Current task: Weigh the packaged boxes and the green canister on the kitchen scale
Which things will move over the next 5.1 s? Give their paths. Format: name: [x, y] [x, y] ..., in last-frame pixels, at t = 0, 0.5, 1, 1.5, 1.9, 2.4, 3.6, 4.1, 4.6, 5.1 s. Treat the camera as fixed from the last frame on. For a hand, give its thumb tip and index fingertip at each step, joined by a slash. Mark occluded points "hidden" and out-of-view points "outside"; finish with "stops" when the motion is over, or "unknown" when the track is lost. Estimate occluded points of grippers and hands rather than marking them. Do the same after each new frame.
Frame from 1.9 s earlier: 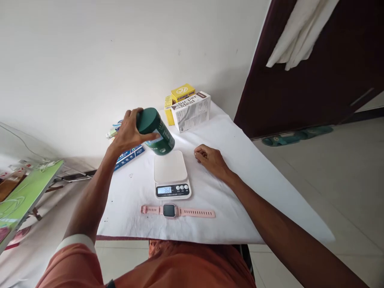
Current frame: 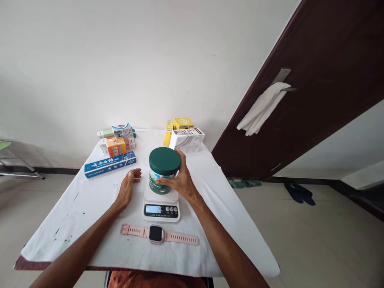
green canister: [163, 170] [168, 167] [193, 150] stops
small orange box: [116, 146] [116, 146] [116, 146] [116, 146] [116, 146] [118, 147] [164, 178] [164, 177] [163, 150] [168, 146]
left hand: [130, 172]/[141, 171] [130, 171]/[141, 172] [132, 172]/[141, 173] [139, 173]/[143, 173] [121, 149]/[116, 137] [120, 152]/[116, 139] [164, 184]/[163, 167] [167, 185]/[167, 160] [164, 153]/[161, 142] [168, 149]/[166, 138]
right hand: [155, 182]/[175, 147] [162, 169]/[175, 151] [186, 149]/[203, 141] [181, 154]/[203, 143] [194, 172]/[201, 167] [196, 172]/[199, 169] [194, 172]/[195, 170] [194, 173]/[194, 171] stops

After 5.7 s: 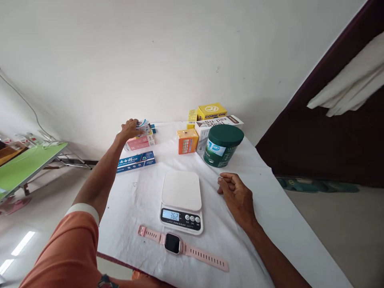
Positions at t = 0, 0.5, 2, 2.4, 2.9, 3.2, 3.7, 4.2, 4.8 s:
white and blue soap box: [141, 126] [160, 145] [180, 190] [183, 188] [181, 137] [189, 125] [191, 129] stops
left hand: [145, 134]/[140, 125] [159, 156]/[157, 139] [161, 183]/[157, 184] [187, 198]/[185, 174] [186, 144]/[177, 137] [196, 124]/[184, 122] [194, 123]/[182, 122] [133, 141]/[129, 133] [147, 135]/[142, 130]

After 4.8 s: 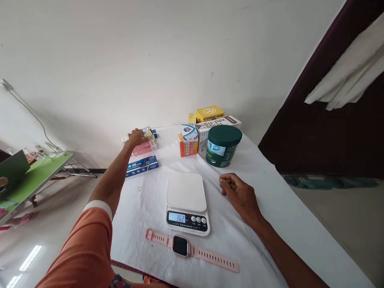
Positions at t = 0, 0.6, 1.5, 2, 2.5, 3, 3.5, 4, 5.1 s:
white and yellow soap box: [145, 133] [168, 160] [188, 189] [188, 185] [188, 140] [214, 115] [211, 119] stops
long blue toothpaste box: [139, 166] [139, 166] [139, 166] [139, 166] [139, 166] [139, 166] [139, 166] [140, 166] [188, 188]
left hand: [149, 140]/[144, 136] [169, 168]/[164, 157] [166, 182]/[161, 169] [189, 195]/[190, 178] [191, 152]/[186, 138] [214, 122]/[210, 114] [200, 126]/[194, 115] [143, 168]/[138, 162] [184, 197]/[187, 177]

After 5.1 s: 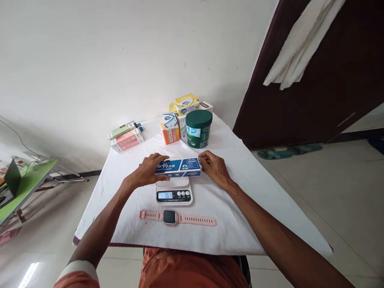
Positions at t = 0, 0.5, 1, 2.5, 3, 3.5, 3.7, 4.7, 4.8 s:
long blue toothpaste box: [172, 168] [169, 169] [169, 169] [216, 155] [212, 157] stops
pink toothpaste box: [128, 141] [128, 141] [128, 141] [128, 141] [128, 141] [128, 141] [128, 142] [173, 174] [172, 174]
left hand: [169, 176]/[170, 159] [131, 160]/[136, 160] [132, 161]/[138, 162] [201, 156]/[206, 146] [200, 159]/[202, 147] [128, 145]/[124, 138] [129, 145]/[124, 139] [167, 182]/[167, 168] [167, 182]/[167, 166]
right hand: [198, 158]/[198, 160] [197, 159]/[198, 160] [200, 161]/[200, 161] [272, 132]/[269, 136] [219, 146]/[220, 150] [199, 170]/[207, 181] [200, 170]/[206, 180] stops

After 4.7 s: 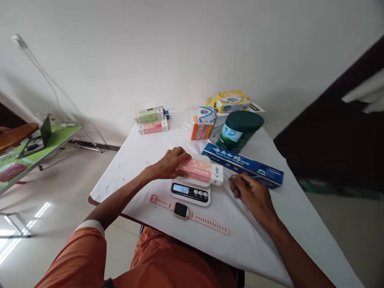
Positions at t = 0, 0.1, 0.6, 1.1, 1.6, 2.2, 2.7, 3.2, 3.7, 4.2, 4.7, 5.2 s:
pink toothpaste box: [197, 170] [197, 169] [195, 166] [197, 166] [208, 157] [247, 154] [239, 154] stops
light green toothpaste box: [150, 115] [150, 115] [150, 115] [150, 115] [150, 115] [150, 115] [150, 115] [153, 113] [199, 168] [199, 164] [199, 164] [236, 144]
left hand: [188, 175]/[192, 161] [188, 175]/[192, 160] [165, 147]/[166, 144] [195, 175]/[198, 157] [206, 164]/[207, 151] [225, 153]/[229, 136] [153, 120]/[152, 110] [149, 117]/[150, 113] [191, 167]/[193, 161] [187, 142]/[187, 135] [190, 163]/[195, 149] [220, 144]/[225, 138]

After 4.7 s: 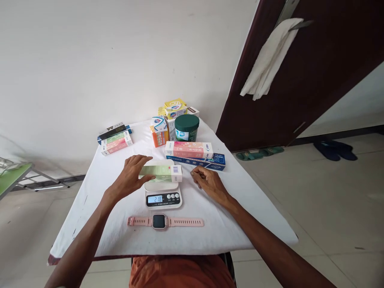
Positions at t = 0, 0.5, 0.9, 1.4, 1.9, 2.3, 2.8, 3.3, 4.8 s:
light green toothpaste box: [160, 173] [180, 147] [190, 141] [187, 140] stops
pink toothpaste box: [117, 145] [117, 145] [117, 145] [117, 145] [119, 145] [120, 152] [140, 171] [157, 173] [160, 174]
left hand: [153, 174]/[154, 160] [171, 150]/[173, 143] [185, 141]/[186, 132] [124, 148]/[119, 140] [120, 152]/[114, 145] [117, 159]/[112, 154] [134, 180]/[132, 167] [148, 181]/[146, 162] [152, 179]/[152, 170]

